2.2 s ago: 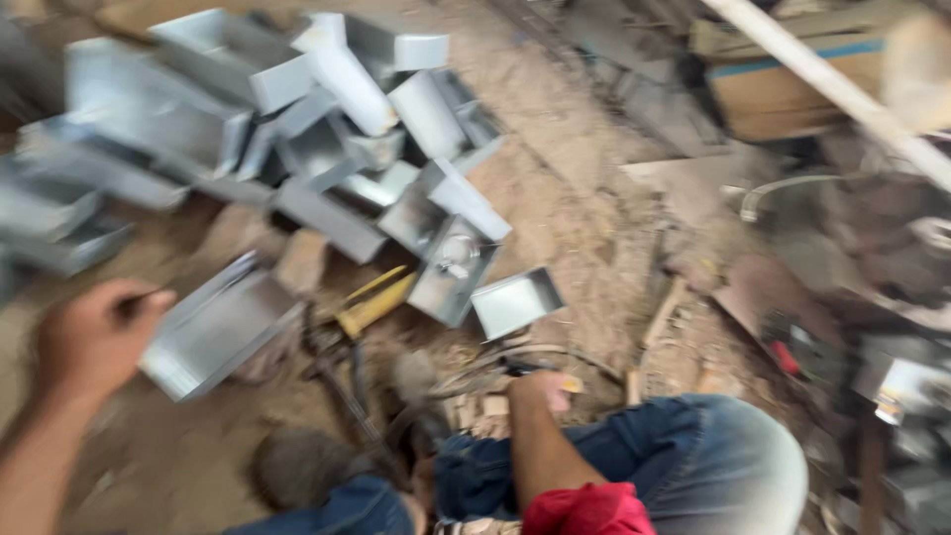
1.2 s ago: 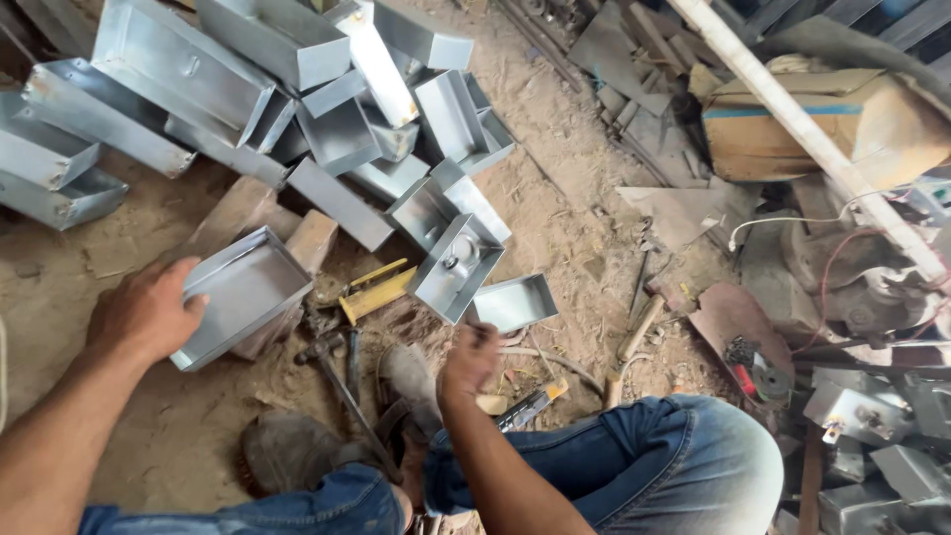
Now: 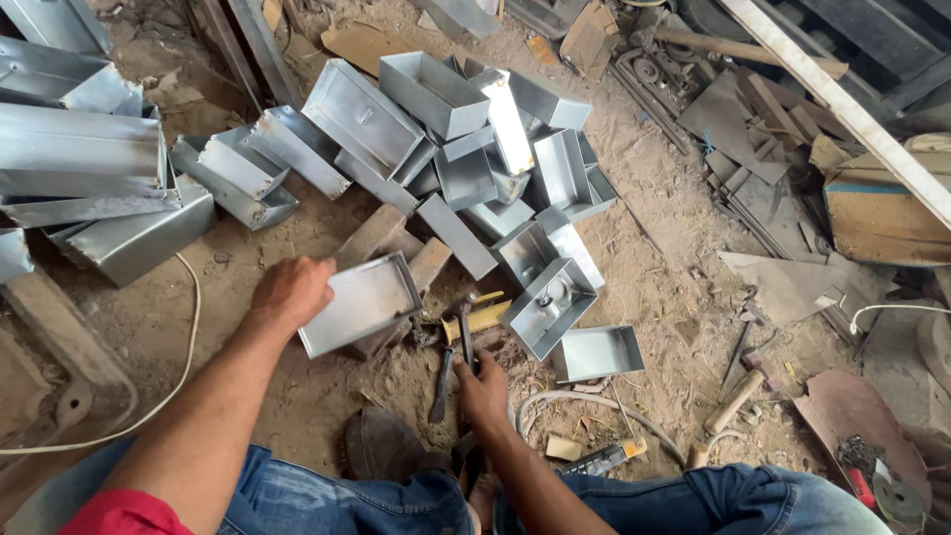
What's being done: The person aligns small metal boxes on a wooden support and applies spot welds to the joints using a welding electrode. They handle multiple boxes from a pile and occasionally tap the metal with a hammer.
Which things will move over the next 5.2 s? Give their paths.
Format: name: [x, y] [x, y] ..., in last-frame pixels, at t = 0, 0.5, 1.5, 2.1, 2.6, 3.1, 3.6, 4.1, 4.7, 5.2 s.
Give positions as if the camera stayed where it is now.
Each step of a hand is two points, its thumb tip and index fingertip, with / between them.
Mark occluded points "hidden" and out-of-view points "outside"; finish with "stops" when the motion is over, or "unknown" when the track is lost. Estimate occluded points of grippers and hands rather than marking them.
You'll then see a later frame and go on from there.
small galvanized metal box: [358, 303] [349, 328] [331, 269] [354, 305] [356, 310] [374, 293] [371, 309] [366, 274] [356, 278] [349, 279]
ball-peen hammer with metal handle: [468, 351] [474, 354] [474, 352] [454, 312] [431, 351] [491, 319] [494, 325] [494, 315] [454, 309] [421, 325]
left hand: [320, 285]/[324, 281] [337, 305]/[343, 291] [313, 258]/[328, 230] [320, 280]/[327, 279] [328, 275]/[331, 273] [340, 293]/[362, 264] [345, 281]/[357, 268] [339, 262]/[338, 246] [333, 273]/[327, 271] [329, 280]/[326, 272]
right hand: [458, 367]/[466, 358] [463, 365]/[470, 357] [462, 367]/[468, 356] [457, 337]/[453, 299] [435, 361]/[434, 323] [485, 338]/[499, 306] [481, 337]/[501, 303] [489, 329]/[500, 289] [459, 332]/[454, 289] [432, 341]/[416, 304]

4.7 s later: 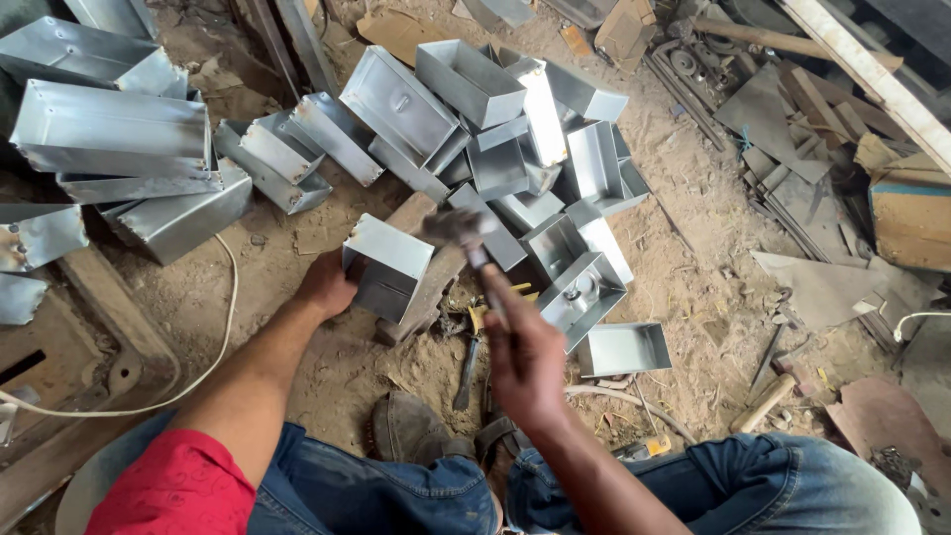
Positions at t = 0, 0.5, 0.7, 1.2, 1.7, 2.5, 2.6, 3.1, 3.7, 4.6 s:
small galvanized metal box: [386, 267] [380, 268] [384, 269] [385, 272] [384, 271] [384, 267] [385, 271] [385, 268] [388, 272] [440, 312]
ball-peen hammer with metal handle: [487, 282] [455, 303] [474, 287] [491, 284] [472, 290] [466, 296] [467, 304] [465, 306] [472, 387] [522, 450]
left hand: [365, 261]/[359, 260] [361, 268]/[359, 261] [361, 265]/[357, 262] [363, 262]/[359, 263] [358, 264]/[359, 261] [362, 261]/[360, 259] [360, 261]/[360, 260] [360, 261]/[360, 258] [362, 262]/[359, 259] [430, 288]/[429, 278]
right hand: [488, 314]/[484, 273] [461, 324]/[446, 288] [477, 315]/[472, 273] [485, 313]/[479, 271] [471, 322]/[464, 281] [474, 330]/[468, 293] [474, 333]/[467, 295] [473, 341]/[469, 303] [461, 398]/[470, 364] [435, 354]/[459, 310]

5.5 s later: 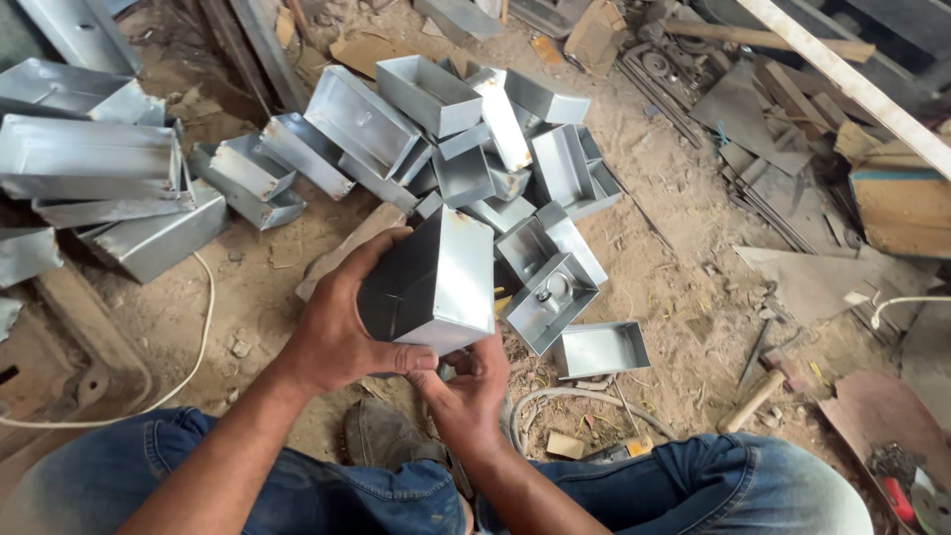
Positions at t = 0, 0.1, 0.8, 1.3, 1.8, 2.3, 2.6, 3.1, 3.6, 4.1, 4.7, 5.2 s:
small galvanized metal box: [426, 282] [417, 288] [346, 282] [335, 309] [337, 310] [337, 306] [337, 309] [341, 308] [339, 307] [367, 260] stops
ball-peen hammer with metal handle: [455, 461] [455, 461] [430, 409] [440, 390] [387, 354] [394, 342] [438, 329] [433, 325] [429, 329] [453, 284] [406, 308] [398, 306]
left hand: [432, 364]/[411, 236] [416, 376]/[402, 239] [386, 323]/[339, 232] [370, 345]/[333, 269] [373, 345]/[330, 271] [371, 343]/[332, 271] [375, 342]/[319, 264] [380, 340]/[319, 261] [378, 337]/[318, 260] [394, 299]/[300, 234] [388, 298]/[294, 237] [393, 305]/[303, 238]
right hand: [410, 358]/[443, 316] [397, 368]/[438, 312] [415, 402]/[430, 366] [442, 394]/[441, 386] [404, 368]/[404, 350] [405, 363]/[409, 344] [439, 347]/[428, 354] [436, 341]/[418, 341] [436, 340]/[419, 341] [456, 310]/[444, 295] [420, 332]/[416, 321] [416, 331]/[411, 319]

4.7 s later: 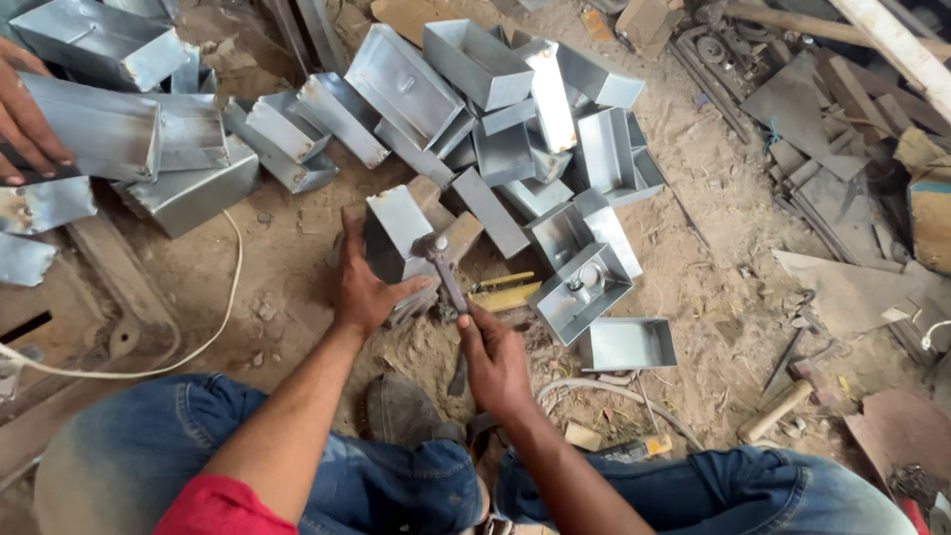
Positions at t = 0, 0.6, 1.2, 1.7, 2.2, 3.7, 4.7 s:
ball-peen hammer with metal handle: [455, 293] [450, 289] [455, 287] [461, 282] [473, 285] [457, 384] [450, 394]
left hand: [425, 278]/[336, 206] [430, 285]/[345, 207] [432, 285]/[351, 202] [429, 285]/[353, 206] [433, 284]/[349, 205] [426, 287]/[363, 219] [382, 240]/[367, 215]
right hand: [458, 317]/[453, 304] [455, 316]/[449, 302] [459, 313]/[454, 295] [467, 311]/[461, 292] [473, 310]/[468, 295] [429, 346]/[464, 294] [398, 279]/[421, 238]

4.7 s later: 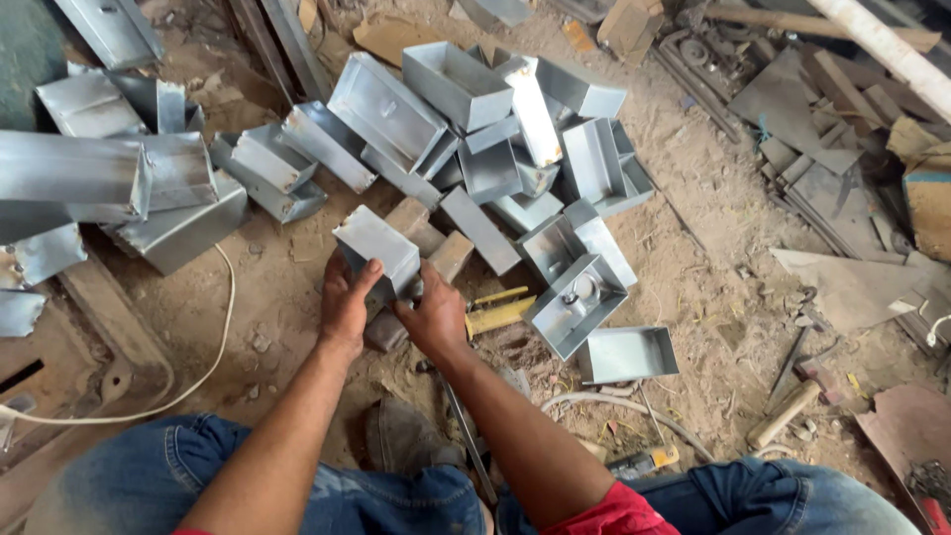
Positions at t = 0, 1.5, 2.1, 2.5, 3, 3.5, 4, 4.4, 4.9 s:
small galvanized metal box: [377, 260] [381, 264] [395, 268] [382, 257] [358, 235] [364, 250] [412, 230] [416, 231] [408, 228]
yellow and black welding electrode holder: [637, 465] hidden hidden hidden hidden [804, 340] [819, 261] [792, 258] [788, 276]
left hand: [375, 266]/[360, 241] [369, 269]/[366, 262] [371, 289]/[375, 276] [361, 278]/[349, 279] [332, 255]/[320, 252] [332, 266]/[323, 249] [367, 235]/[366, 233] [389, 216]/[391, 214] [373, 216]/[368, 214]
right hand: [393, 304]/[415, 262] [728, 475]/[719, 466] [668, 490]/[658, 484] [748, 413]/[727, 402] [805, 387]/[774, 376] [839, 340]/[798, 325] [846, 271]/[846, 237] [818, 240]/[791, 242] [811, 261]/[804, 261]

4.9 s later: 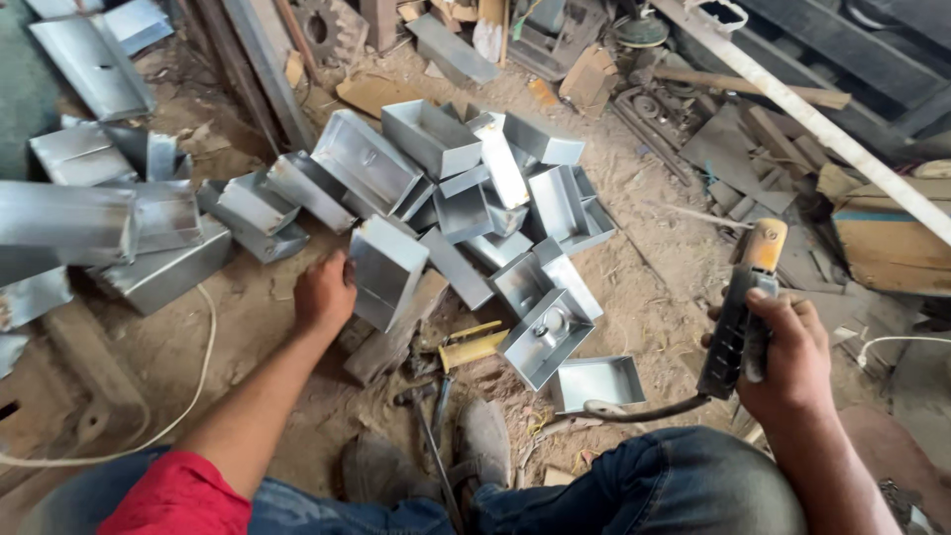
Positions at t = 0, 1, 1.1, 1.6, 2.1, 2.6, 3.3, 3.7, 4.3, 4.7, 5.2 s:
small galvanized metal box: [386, 272] [365, 297] [363, 300] [355, 293] stops
yellow and black welding electrode holder: [741, 312] [533, 389] [516, 394] [457, 392] [460, 387] [448, 395] stops
left hand: [351, 262]/[346, 261] [340, 305]/[315, 307] [344, 306]/[322, 314] [351, 311]/[334, 336] [348, 313]/[330, 344] [349, 315]/[323, 353] stops
right hand: [759, 299]/[755, 297] [532, 364]/[533, 359] [506, 371]/[518, 363] [425, 415]/[458, 378] [421, 406]/[455, 367] [412, 418]/[451, 374] [410, 419]/[444, 373] [409, 418]/[439, 381] [411, 414]/[441, 382] [411, 417]/[441, 386] [412, 415]/[443, 375]

